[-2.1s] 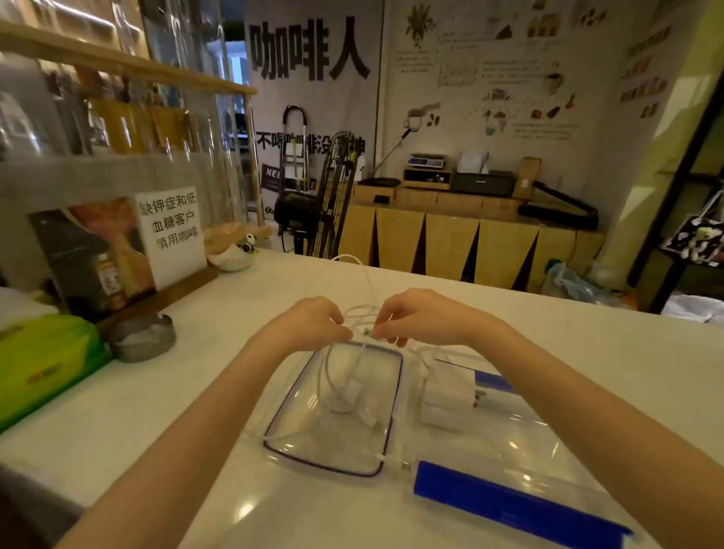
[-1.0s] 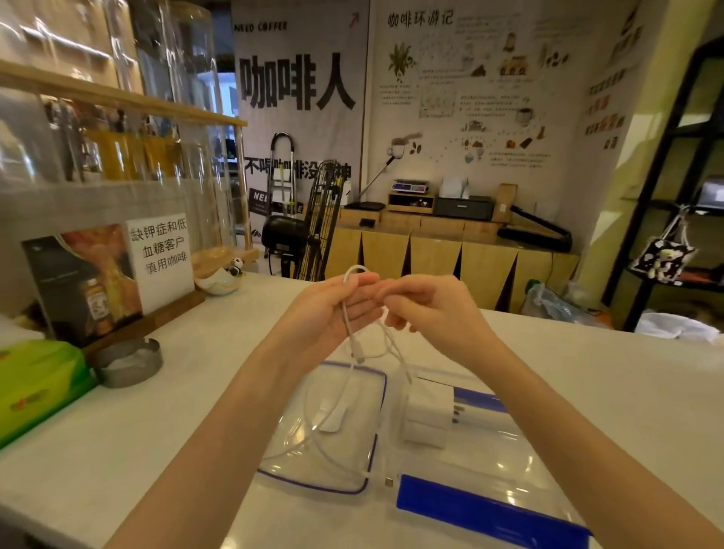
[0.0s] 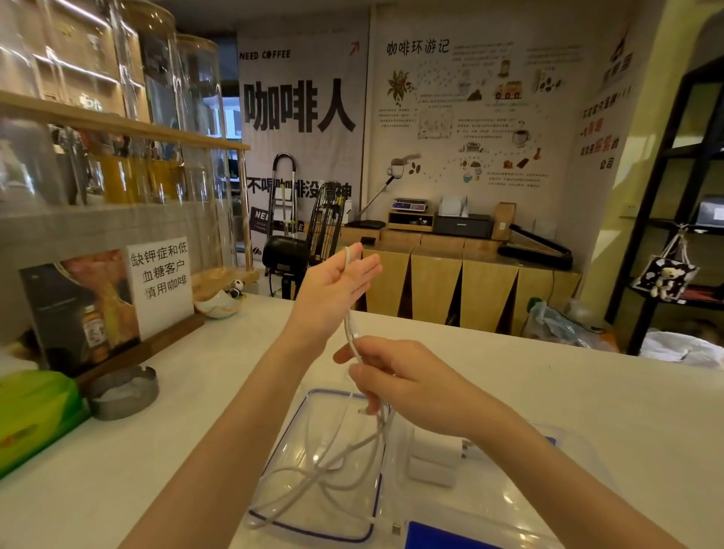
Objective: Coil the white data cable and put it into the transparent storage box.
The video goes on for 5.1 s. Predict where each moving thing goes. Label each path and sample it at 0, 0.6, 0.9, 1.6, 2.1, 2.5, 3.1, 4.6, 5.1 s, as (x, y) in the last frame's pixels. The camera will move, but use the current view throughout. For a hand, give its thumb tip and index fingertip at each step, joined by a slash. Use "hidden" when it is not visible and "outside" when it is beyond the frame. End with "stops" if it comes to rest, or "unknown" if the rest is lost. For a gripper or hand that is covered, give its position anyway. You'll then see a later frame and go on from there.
white data cable: (355, 351) (402, 285) (415, 309) (390, 324) (385, 323) (398, 303) (379, 306) (386, 316) (408, 333)
left hand: (367, 262)/(363, 242) (400, 255)/(446, 309) (396, 244)/(430, 258) (386, 256)/(402, 260) (408, 303)/(398, 342) (404, 274)/(394, 304) (346, 233)/(373, 236) (364, 236)/(396, 247) (436, 320)/(424, 356)
right hand: (343, 357)/(325, 357) (415, 260)/(405, 260) (409, 260)/(390, 275) (386, 328)/(376, 332) (403, 335)/(396, 316) (418, 291)/(408, 295) (366, 322)/(346, 331) (392, 353)/(376, 341) (414, 325)/(411, 325)

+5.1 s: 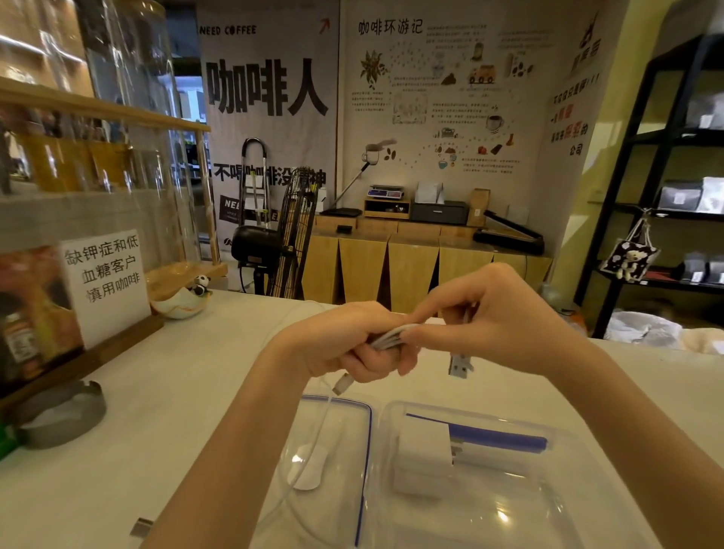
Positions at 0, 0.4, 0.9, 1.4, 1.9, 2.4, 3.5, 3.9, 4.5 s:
white data cable: (390, 338) (389, 302) (373, 285) (345, 238) (384, 297) (361, 307) (442, 302) (441, 296) (445, 306)
left hand: (421, 321)/(409, 364) (388, 275)/(389, 312) (339, 251)/(351, 282) (353, 251)/(365, 293) (368, 245)/(375, 283) (339, 234)/(378, 241) (444, 276)/(454, 302) (428, 272)/(425, 312) (432, 277)/(427, 320)
right hand: (398, 331)/(393, 329) (451, 278)/(437, 282) (428, 296)/(408, 328) (421, 222)/(381, 235) (394, 270)/(369, 269) (356, 351)/(337, 350) (462, 266)/(441, 300) (469, 268)/(461, 280) (441, 290)/(423, 272)

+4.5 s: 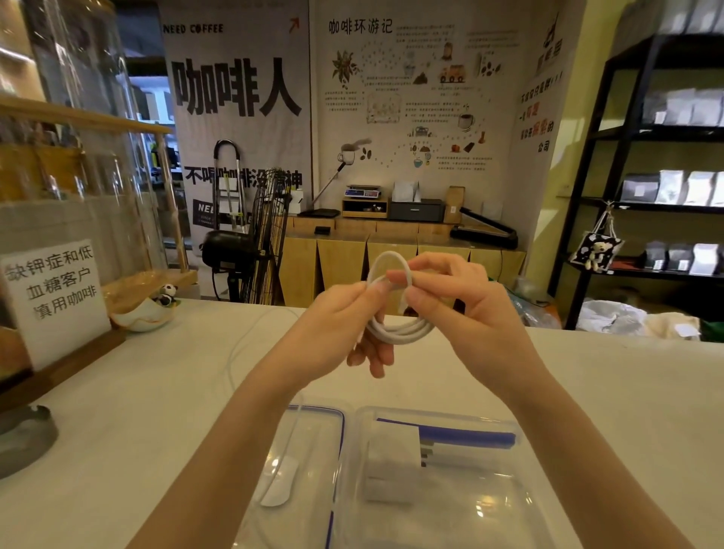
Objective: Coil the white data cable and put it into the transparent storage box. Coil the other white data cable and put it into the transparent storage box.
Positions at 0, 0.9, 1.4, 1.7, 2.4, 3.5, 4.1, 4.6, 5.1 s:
white data cable: (398, 311) (385, 292) (402, 332) (455, 400) (494, 487) (497, 493) stops
white data cable: (296, 419) (296, 419) (296, 419) (296, 419) (296, 419) (296, 419) (256, 487) (284, 421) (298, 364)
left hand: (391, 280)/(387, 324) (371, 262)/(367, 309) (395, 302)/(388, 345) (453, 367)/(447, 408) (477, 459)/(464, 474) (430, 394)/(438, 402) (268, 463)/(248, 442) (242, 444)/(255, 440) (246, 410)/(257, 416)
right hand: (400, 293)/(380, 276) (411, 272)/(399, 309) (428, 332)/(412, 374) (476, 396)/(472, 412) (521, 465)/(525, 464) (418, 387)/(416, 394) (277, 452)/(287, 445) (306, 367)/(298, 361) (337, 288)/(332, 279)

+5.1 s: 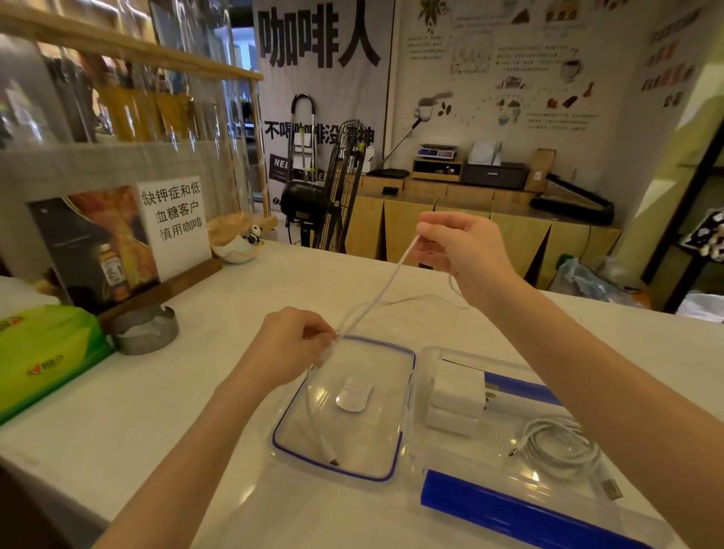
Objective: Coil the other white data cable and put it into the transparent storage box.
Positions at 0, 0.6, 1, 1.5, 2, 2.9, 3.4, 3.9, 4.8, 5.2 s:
white data cable: (379, 292) (423, 273) (430, 236) (426, 227) (432, 232) (507, 208) (503, 251) (510, 231) (443, 231) (504, 243)
left hand: (327, 329)/(336, 336) (398, 335)/(396, 329) (418, 285)/(436, 303) (388, 155)/(444, 159) (424, 184)/(446, 169) (483, 210)/(533, 290) (517, 235)/(529, 288) (491, 224)/(526, 253) (416, 180)/(443, 175) (490, 253)/(495, 282)
right hand: (420, 228)/(416, 219) (456, 203)/(452, 200) (459, 203)/(453, 195) (423, 263)/(414, 275) (437, 297)/(418, 265) (487, 235)/(471, 222) (498, 236)/(480, 249) (503, 228)/(479, 239) (432, 309)/(414, 278) (497, 267)/(484, 263)

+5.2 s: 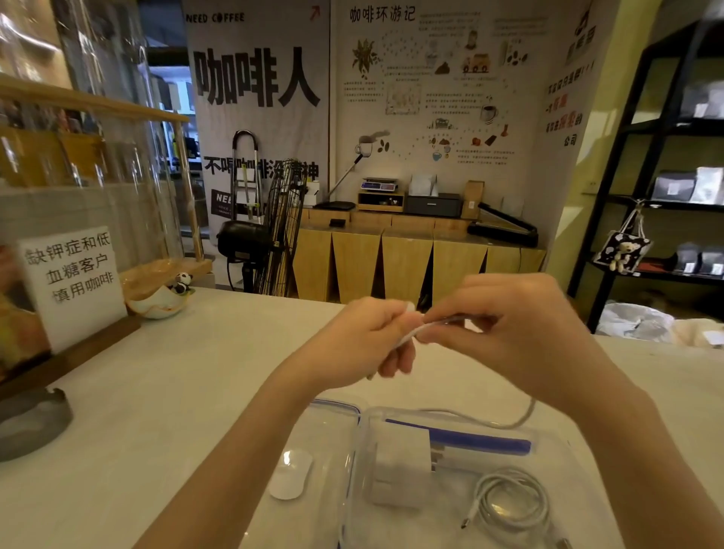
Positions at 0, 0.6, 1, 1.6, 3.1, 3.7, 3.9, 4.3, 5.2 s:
white data cable: (413, 332) (390, 279) (365, 308) (398, 338) (325, 269) (327, 307) (374, 317) (389, 284) (409, 329)
left hand: (419, 309)/(426, 341) (366, 236)/(387, 245) (326, 243)/(360, 253) (426, 292)/(428, 349) (286, 204)/(318, 208) (342, 250)/(359, 283) (392, 286)/(400, 342) (377, 231)/(412, 250) (420, 287)/(428, 344)
right hand: (422, 332)/(411, 325) (409, 310)/(387, 282) (388, 357)/(370, 345) (408, 332)/(402, 315) (336, 325)/(322, 350) (332, 330)/(302, 346) (425, 283)/(409, 297) (406, 283)/(377, 289) (434, 322)/(413, 327)

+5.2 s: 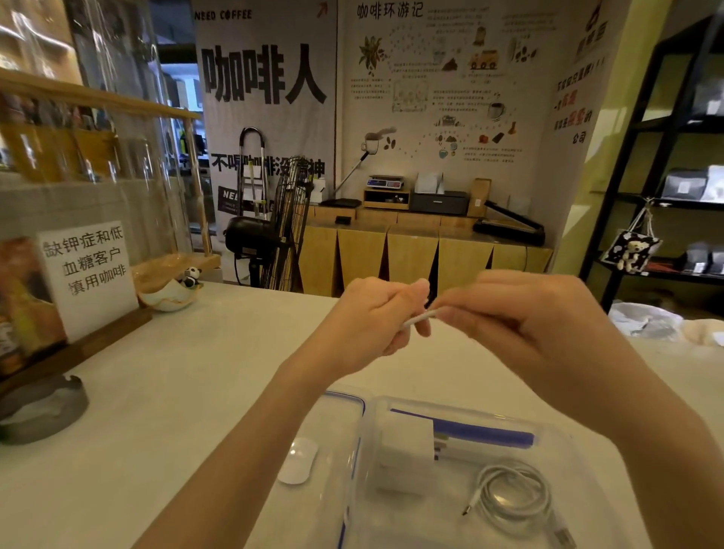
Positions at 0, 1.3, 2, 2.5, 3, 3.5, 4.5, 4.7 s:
white data cable: (415, 319) (430, 295) (435, 306) (443, 299) (444, 331) (428, 302) (442, 295) (438, 298)
left hand: (427, 279)/(433, 335) (466, 317)/(452, 288) (411, 276)/(434, 303) (428, 260)/(444, 301) (446, 295)/(445, 331) (419, 264)/(435, 293) (425, 266)/(447, 297) (424, 262)/(451, 289)
right hand: (440, 311)/(420, 317) (452, 266)/(446, 302) (447, 273)/(450, 311) (465, 268)/(448, 298) (485, 245)/(479, 288) (429, 293)/(404, 283) (441, 266)/(428, 253) (439, 267)/(425, 273)

